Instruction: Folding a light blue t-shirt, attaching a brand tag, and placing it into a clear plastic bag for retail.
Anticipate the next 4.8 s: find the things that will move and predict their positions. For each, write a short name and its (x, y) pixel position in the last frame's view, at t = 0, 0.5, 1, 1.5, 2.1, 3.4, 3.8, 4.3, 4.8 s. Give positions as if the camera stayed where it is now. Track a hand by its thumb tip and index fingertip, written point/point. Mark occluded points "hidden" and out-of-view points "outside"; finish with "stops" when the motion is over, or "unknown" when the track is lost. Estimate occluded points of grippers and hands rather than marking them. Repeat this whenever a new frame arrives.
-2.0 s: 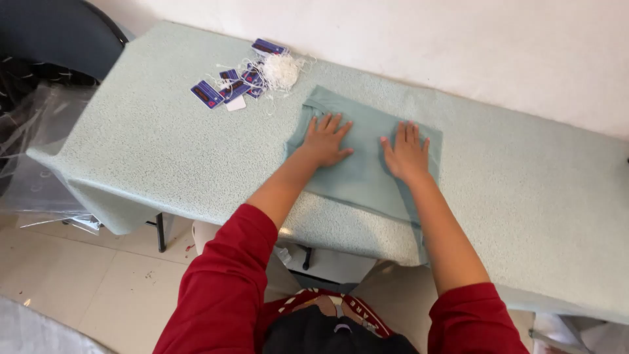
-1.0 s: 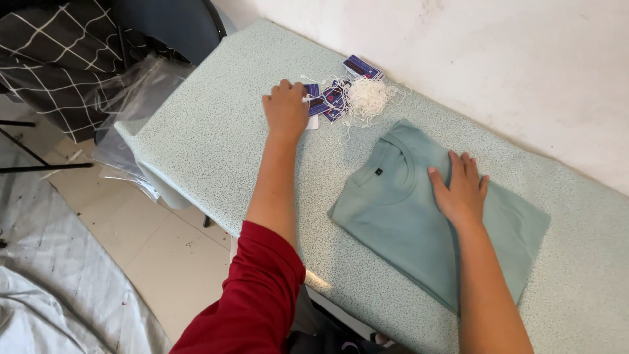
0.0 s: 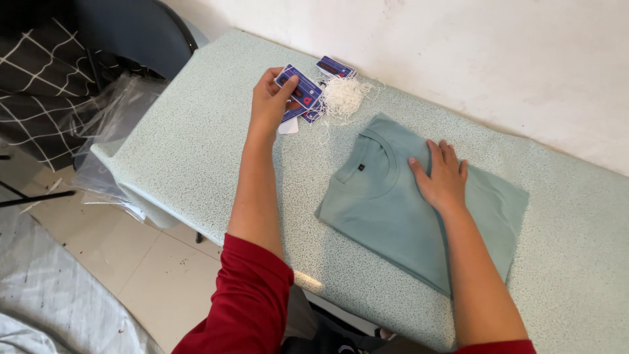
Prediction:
blue brand tag with white string: (299, 87) (403, 145) (407, 152) (413, 156) (413, 160) (439, 157) (435, 158) (424, 159) (425, 161)
left hand: (297, 77)/(296, 74) (399, 141)/(394, 133) (349, 101)/(361, 92) (374, 151)/(373, 136) (364, 149)/(363, 147) (389, 159)/(393, 147) (401, 151)/(394, 138) (395, 142)/(394, 128) (380, 155)/(389, 140)
right hand: (410, 159)/(428, 144) (401, 155)/(409, 142) (410, 160)/(413, 146) (430, 152)/(438, 140) (400, 162)/(401, 152) (392, 162)/(391, 151) (398, 151)/(398, 146) (407, 152)/(401, 148) (418, 158)/(408, 151)

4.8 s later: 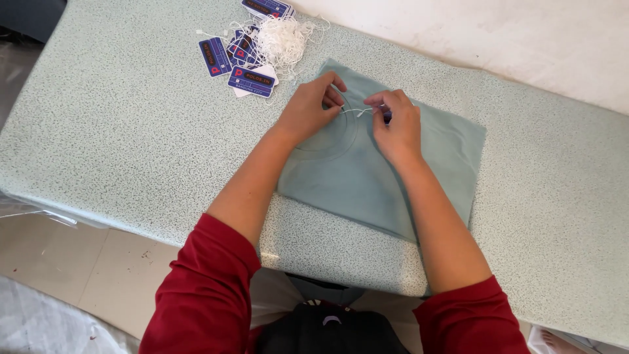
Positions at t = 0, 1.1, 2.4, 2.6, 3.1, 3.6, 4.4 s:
left hand: (337, 112)/(344, 94) (353, 108)/(355, 102) (358, 102)/(360, 97) (359, 102)/(360, 99) (360, 104)/(360, 100) (360, 103)/(361, 101) (362, 106)/(362, 106)
right hand: (378, 111)/(366, 104) (365, 106)/(362, 98) (365, 102)/(368, 95) (361, 105)/(364, 98) (363, 108)/(364, 104) (370, 100)/(368, 91) (369, 101)/(369, 92)

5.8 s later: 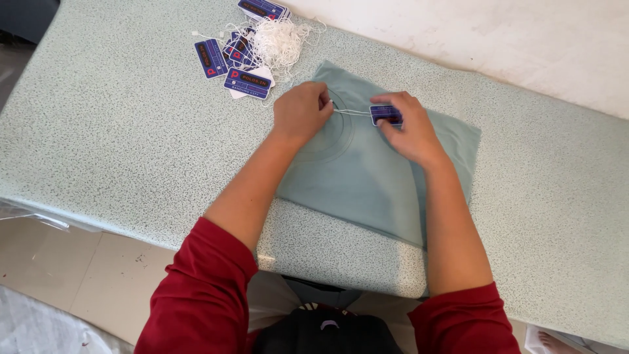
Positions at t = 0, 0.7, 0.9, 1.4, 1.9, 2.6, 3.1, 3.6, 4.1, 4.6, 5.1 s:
blue brand tag with white string: (387, 115) (352, 182) (346, 186) (342, 179) stops
left hand: (330, 104)/(324, 107) (313, 118)/(310, 122) (310, 118)/(308, 121) (317, 111)/(309, 113) (319, 118)/(308, 116) (320, 161)/(314, 160) (322, 157)/(319, 153) (318, 155)/(317, 154) (316, 155)/(315, 157) (315, 155)/(314, 154) (310, 155)/(313, 156)
right hand: (380, 122)/(373, 99) (352, 170)/(340, 152) (340, 180)/(339, 162) (324, 148)/(323, 149) (325, 149)/(317, 149) (335, 129)/(319, 132) (334, 134)/(333, 147) (338, 136)/(335, 145) (323, 135)/(337, 158) (335, 132)/(327, 133) (328, 139)/(326, 155)

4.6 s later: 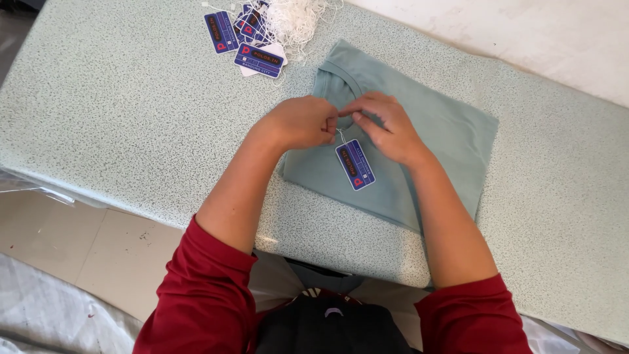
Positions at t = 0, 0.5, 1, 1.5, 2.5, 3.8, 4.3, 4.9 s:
left hand: (329, 138)/(328, 138) (324, 138)/(328, 139) (325, 137)/(328, 131) (330, 140)/(333, 137) (330, 133)/(324, 125) (333, 149)/(336, 146) (339, 145)/(332, 138) (339, 141)/(338, 132)
right hand: (352, 115)/(344, 116) (344, 122)/(341, 138) (351, 120)/(343, 125) (346, 128)/(352, 132) (351, 120)/(353, 115) (342, 136)/(346, 134) (341, 132)/(346, 136) (365, 119)/(371, 124)

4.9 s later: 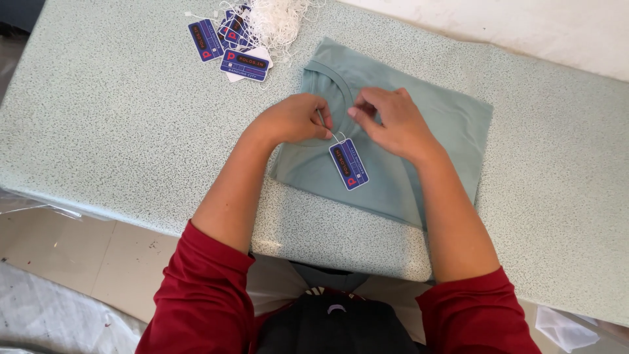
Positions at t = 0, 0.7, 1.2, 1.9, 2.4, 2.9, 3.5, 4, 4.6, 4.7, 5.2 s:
left hand: (329, 138)/(327, 129) (333, 139)/(334, 134) (333, 135)/(332, 130) (325, 134)/(327, 133) (328, 130)/(326, 129) (330, 139)/(328, 134) (330, 135)/(328, 134) (327, 135)/(333, 131) (346, 136)/(335, 132) (339, 134)/(334, 132) (331, 133)/(322, 129)
right hand: (351, 114)/(359, 118) (354, 159)/(363, 161) (354, 160)/(366, 162) stops

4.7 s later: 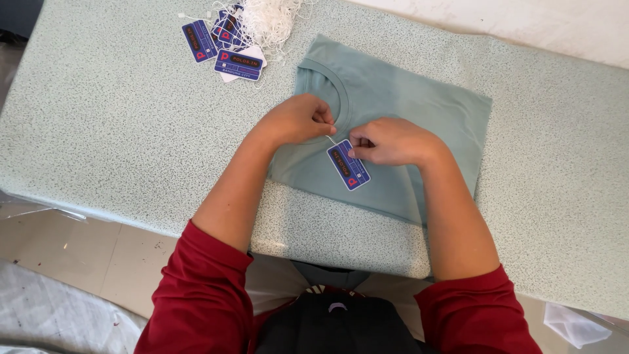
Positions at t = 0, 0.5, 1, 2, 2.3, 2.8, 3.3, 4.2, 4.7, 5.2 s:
light blue folded t-shirt: (378, 131) (378, 132) (379, 139) (379, 139) (379, 139) (379, 139) (379, 145) (377, 163) (358, 152) (367, 159)
left hand: (334, 132)/(330, 130) (327, 131)/(318, 127) (326, 135)/(303, 127) (315, 182)/(303, 150) (313, 181)/(301, 151) (313, 184)/(302, 154) (312, 183)/(301, 153) (313, 122)/(296, 94) (386, 246)/(390, 205) (355, 110)/(356, 102)
right hand: (350, 154)/(365, 157) (349, 155)/(366, 157) (348, 161)/(369, 148) (408, 256)/(423, 223) (410, 259)/(426, 224) (411, 261)/(426, 226) (412, 260)/(427, 225) (393, 270)/(389, 257) (416, 180)/(437, 148) (361, 122)/(365, 94)

